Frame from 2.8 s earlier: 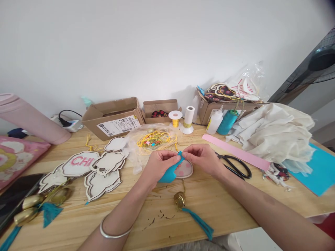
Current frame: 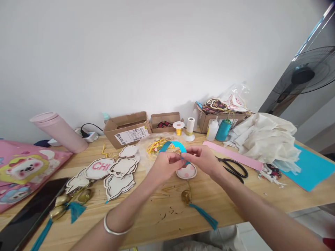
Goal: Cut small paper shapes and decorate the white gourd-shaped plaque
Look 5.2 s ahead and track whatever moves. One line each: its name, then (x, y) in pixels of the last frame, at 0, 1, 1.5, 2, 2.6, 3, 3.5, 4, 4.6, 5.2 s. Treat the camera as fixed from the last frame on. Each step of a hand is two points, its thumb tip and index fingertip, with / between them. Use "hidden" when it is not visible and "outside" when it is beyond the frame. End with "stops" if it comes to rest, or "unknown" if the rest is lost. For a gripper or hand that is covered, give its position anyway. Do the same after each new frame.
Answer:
blue paper strip: (174, 146) (180, 145) stops
black scissors: (229, 166) (229, 166) (229, 166) (229, 166) (229, 166) (229, 166) (229, 166) (229, 166) (222, 164) (205, 172)
left hand: (188, 160)/(189, 165) (181, 153)/(182, 153) (178, 151)/(181, 153) (179, 154)/(180, 154) (176, 151)/(181, 153) (179, 154)/(180, 155) (178, 153)/(181, 154) (179, 154)/(180, 154) (178, 153)/(178, 154) (176, 153)/(178, 154)
right hand: (182, 155)/(180, 158) (181, 150)/(179, 151) (180, 151)/(179, 152) (180, 152)/(179, 153) (180, 152)/(179, 152) (180, 152)/(178, 152) (179, 151)/(179, 153) (180, 152)/(178, 153) (231, 172)/(226, 164) (209, 184)/(194, 175)

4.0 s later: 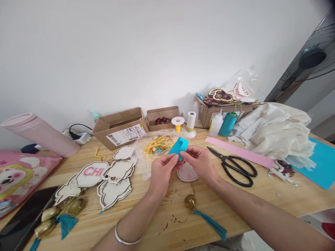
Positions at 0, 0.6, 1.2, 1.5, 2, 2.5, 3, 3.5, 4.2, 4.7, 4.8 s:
blue paper strip: (179, 147) (181, 148) (181, 148) (181, 148) (184, 149) (183, 148) (201, 148) stops
black scissors: (231, 164) (229, 164) (217, 187) (210, 175) (207, 172) (204, 170) (215, 152) (199, 152) (203, 152) (204, 150) (207, 148)
small blue paper piece: hidden hidden hidden hidden hidden hidden (175, 154) (185, 160) (188, 154) (189, 152) (191, 151)
left hand: (179, 155)/(181, 155) (178, 154)/(179, 154) (176, 154)/(178, 155) (178, 154)/(179, 155) (180, 156)/(182, 157) (180, 156)/(180, 157) (175, 153)/(176, 154) (187, 157)/(189, 159) (191, 154)/(191, 153) (192, 152)/(191, 152) (192, 149)/(191, 150)
right hand: (180, 153)/(179, 154) (238, 171)/(232, 162) (219, 196)/(198, 181) (199, 174)/(193, 176) (195, 172)/(191, 173) (193, 172)/(192, 175) (213, 157)/(205, 157) (185, 158)/(185, 149) (190, 153)/(190, 144) (191, 150)/(192, 142) (194, 146)/(192, 143)

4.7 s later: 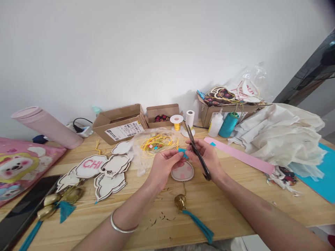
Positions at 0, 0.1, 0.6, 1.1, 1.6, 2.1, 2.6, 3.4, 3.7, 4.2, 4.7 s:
black scissors: (197, 152) (200, 150) (194, 160) (193, 161) (192, 160) (192, 160) (192, 160) (194, 160) (195, 160) (198, 162) (198, 162)
small blue paper piece: (183, 153) (184, 152) (172, 147) (174, 149) (173, 149) (173, 149) (173, 149) (174, 150) (175, 151) (177, 154) (178, 155)
left hand: (185, 152)/(185, 153) (185, 150)/(185, 150) (173, 147)/(173, 147) (176, 148)/(175, 149) (175, 148)/(175, 149) (175, 148)/(175, 149) (175, 148)/(175, 149) (176, 149)/(175, 150) (176, 149)/(176, 151) (176, 152)/(177, 153) (176, 152)/(177, 154)
right hand: (184, 151)/(187, 142) (186, 147)/(186, 143) (182, 161)/(178, 163) (183, 160)/(180, 166) (181, 158)/(183, 167) (181, 158)/(182, 166) (180, 162)/(175, 163) (182, 163)/(176, 162) (183, 163)/(177, 164) (185, 166)/(182, 168) (185, 168)/(185, 170)

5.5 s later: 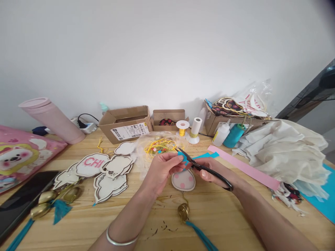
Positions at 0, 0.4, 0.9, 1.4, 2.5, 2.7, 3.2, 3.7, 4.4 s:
black scissors: (203, 169) (205, 170) (203, 169) (200, 169) (201, 168) (202, 167) (201, 165) (202, 166) (207, 159)
small blue paper piece: (183, 158) (185, 160) (184, 158) (183, 154) (185, 153) stops
left hand: (184, 156)/(184, 158) (185, 158)/(186, 161) (185, 156)/(184, 159) (184, 153)/(185, 154) (187, 151)/(187, 153) (186, 150)/(186, 152) (185, 150)/(185, 152) (187, 151)/(189, 152) (185, 150)/(185, 150)
right hand: (203, 174)/(186, 173) (198, 176)/(186, 174) (196, 173)/(186, 173) (193, 167)/(189, 174) (193, 165)/(187, 167) (197, 166)/(186, 164) (196, 166)/(187, 164) (196, 167)/(186, 165) (198, 156)/(192, 151)

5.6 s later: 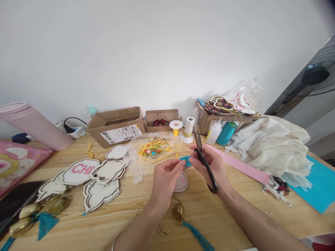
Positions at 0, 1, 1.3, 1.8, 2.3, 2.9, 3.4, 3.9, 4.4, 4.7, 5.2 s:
black scissors: (203, 160) (197, 169) (197, 169) (196, 168) (196, 168) (196, 169) (197, 168) (197, 169) (198, 168) (199, 168) (203, 169)
small blue paper piece: (186, 162) (178, 156) (178, 156) (180, 154) (181, 152) (183, 151) (183, 151) (183, 151) (180, 153) (180, 155) (180, 160)
left hand: (186, 160)/(185, 159) (178, 155)/(181, 156) (179, 154)/(183, 155) (180, 153)/(183, 155) (183, 151)/(183, 151) (185, 150)/(183, 151) (185, 150)/(183, 151) (185, 150)/(184, 151) (183, 151)/(181, 152) (182, 153)/(180, 154) (181, 156)/(181, 158)
right hand: (188, 158)/(191, 149) (193, 173)/(179, 168) (191, 170)/(178, 169) (189, 166)/(176, 169) (188, 164)/(180, 168) (188, 162)/(181, 167) (189, 165)/(181, 168) (189, 163)/(183, 169) (189, 165)/(184, 171) (190, 167)/(188, 174) (193, 173)/(190, 177)

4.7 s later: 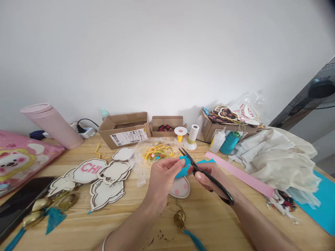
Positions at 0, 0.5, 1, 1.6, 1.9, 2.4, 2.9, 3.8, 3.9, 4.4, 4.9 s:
black scissors: (204, 174) (207, 176) (221, 168) (214, 166) (213, 164) (212, 166) (206, 176) stops
small blue paper piece: (185, 161) (185, 165) (196, 175) (201, 173) (197, 166) (188, 164) (186, 162) stops
left hand: (187, 159)/(185, 160) (186, 162)/(186, 163) (196, 173)/(196, 176) (200, 169)/(202, 173) (196, 168)/(197, 165) (189, 164)/(188, 164) (188, 163)/(187, 163) stops
right hand: (195, 173)/(192, 180) (197, 179)/(193, 183) (208, 172)/(205, 168) (202, 170)/(201, 161) (199, 165)/(199, 157) (203, 166)/(197, 161) (200, 176)/(191, 179) (198, 174)/(188, 178) stops

